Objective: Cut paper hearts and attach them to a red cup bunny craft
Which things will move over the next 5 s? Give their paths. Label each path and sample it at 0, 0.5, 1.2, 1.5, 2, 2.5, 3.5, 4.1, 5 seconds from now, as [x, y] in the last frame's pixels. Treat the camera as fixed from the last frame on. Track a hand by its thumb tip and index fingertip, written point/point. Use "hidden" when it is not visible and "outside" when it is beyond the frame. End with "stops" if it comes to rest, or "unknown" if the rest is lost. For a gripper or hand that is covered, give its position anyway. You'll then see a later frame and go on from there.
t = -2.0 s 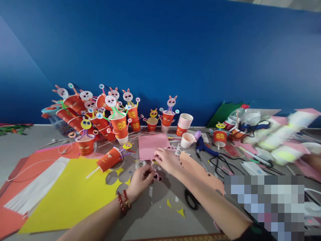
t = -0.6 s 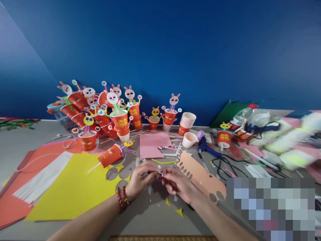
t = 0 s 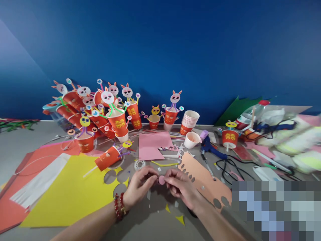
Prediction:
left hand: [157, 176]/[159, 178] [160, 177]/[157, 183] [160, 180]/[159, 183] [156, 177]/[156, 180] [151, 171]/[153, 172] [155, 179]/[157, 176] [146, 174]/[148, 174] [155, 185]/[153, 189] [124, 160]/[122, 151]
right hand: [164, 177]/[168, 181] [164, 177]/[168, 182] [166, 176]/[171, 182] [168, 177]/[172, 182] [170, 181]/[173, 185] [171, 177]/[171, 179] [163, 180]/[163, 178] [175, 175]/[174, 180] [146, 163]/[145, 163]

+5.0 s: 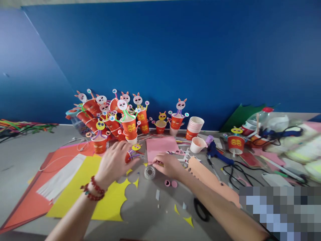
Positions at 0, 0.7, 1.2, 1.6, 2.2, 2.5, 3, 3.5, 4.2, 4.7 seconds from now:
red cup bunny with yellow face and purple arms: [125, 157] [124, 167] [112, 181] [123, 186] [129, 187] [122, 180] [125, 177] [121, 176] stops
thin white tape roll: hidden hidden hidden [152, 154] [172, 163] [178, 166] [176, 175] [174, 191] [169, 187] [168, 185]
left hand: [137, 160]/[134, 152] [124, 172]/[118, 156] [114, 187]/[105, 171] [126, 192]/[115, 178] [130, 193]/[121, 178] [127, 186]/[118, 169] [134, 182]/[126, 165] [172, 204]/[174, 206] [170, 201]/[178, 201] [169, 198]/[175, 200]
right hand: [155, 165]/[154, 165] [141, 170]/[139, 167] [133, 165]/[130, 167] [158, 162]/[156, 163] [183, 175]/[178, 173] [190, 178]/[185, 176] [189, 187]/[183, 185] [191, 200]/[185, 190] [181, 198]/[180, 199] [181, 199]/[181, 202]

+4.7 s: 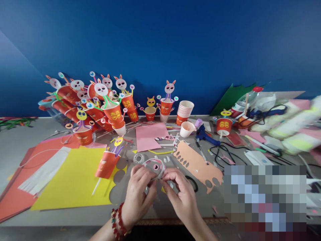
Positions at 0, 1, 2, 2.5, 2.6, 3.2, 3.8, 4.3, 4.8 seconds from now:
thin white tape roll: [153, 169] [152, 172] [145, 185] hidden hidden hidden hidden hidden hidden
left hand: [153, 180]/[159, 182] [149, 179]/[155, 182] [157, 172]/[158, 172] [158, 176]/[163, 171] stops
right hand: [164, 180]/[164, 183] [163, 185]/[160, 188] [164, 164]/[164, 167] [164, 164]/[166, 167] [164, 164]/[165, 166] [164, 164]/[165, 166] [164, 164]/[165, 167] [164, 165]/[165, 167] [165, 163]/[162, 165]

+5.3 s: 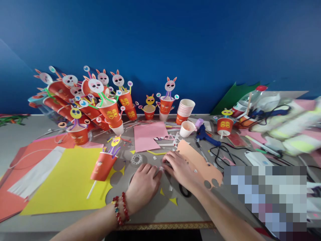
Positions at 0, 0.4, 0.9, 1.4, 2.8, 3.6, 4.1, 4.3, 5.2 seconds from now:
thin white tape roll: hidden hidden [141, 185] [155, 161] [155, 156] [143, 144] stops
small pink paper circle with heart: hidden hidden [155, 169] [155, 169] [155, 169] [155, 169] [155, 169] [157, 170] [159, 162]
left hand: [158, 181]/[162, 171] [157, 183]/[160, 173] [136, 198]/[139, 201] [155, 170]/[156, 172] [157, 168]/[160, 168] [144, 152]/[147, 152] [157, 168]/[154, 164] [158, 172]/[156, 169] [158, 160]/[156, 164]
right hand: [164, 165]/[164, 164] [165, 162]/[164, 165] [167, 159]/[165, 163] [168, 165]/[166, 161] [165, 167]/[164, 168] [175, 161]/[174, 163] [171, 157]/[170, 158] [169, 158]/[168, 158] [163, 164]/[164, 156]

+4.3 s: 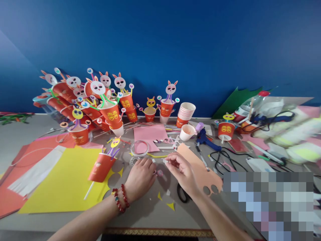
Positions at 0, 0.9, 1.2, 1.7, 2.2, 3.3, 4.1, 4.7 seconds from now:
small pink paper circle with heart: [154, 173] [157, 166] [159, 168] [157, 167] [158, 166] [157, 167] [158, 167] [160, 169]
left hand: [156, 175]/[154, 172] [156, 163]/[154, 167] [158, 169]/[156, 172] [155, 167]/[154, 173] [155, 168]/[155, 173] [154, 169]/[155, 173] [154, 168]/[154, 172] [156, 169]/[157, 174]
right hand: [167, 162]/[166, 162] [161, 168]/[162, 159] [164, 167]/[165, 158] [165, 166]/[164, 168] [162, 166]/[162, 170] [162, 166]/[162, 170] [163, 165]/[159, 168] [161, 168]/[164, 170]

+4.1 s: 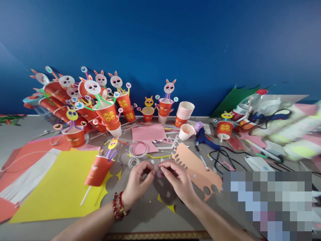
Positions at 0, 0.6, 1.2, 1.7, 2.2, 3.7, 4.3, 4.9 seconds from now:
right hand: [163, 167]/[159, 170] [161, 170]/[164, 171] [164, 167]/[164, 174] [162, 168]/[164, 175] [161, 169]/[163, 175] [162, 174]/[161, 179] [162, 174]/[161, 179] [171, 163]/[172, 168]

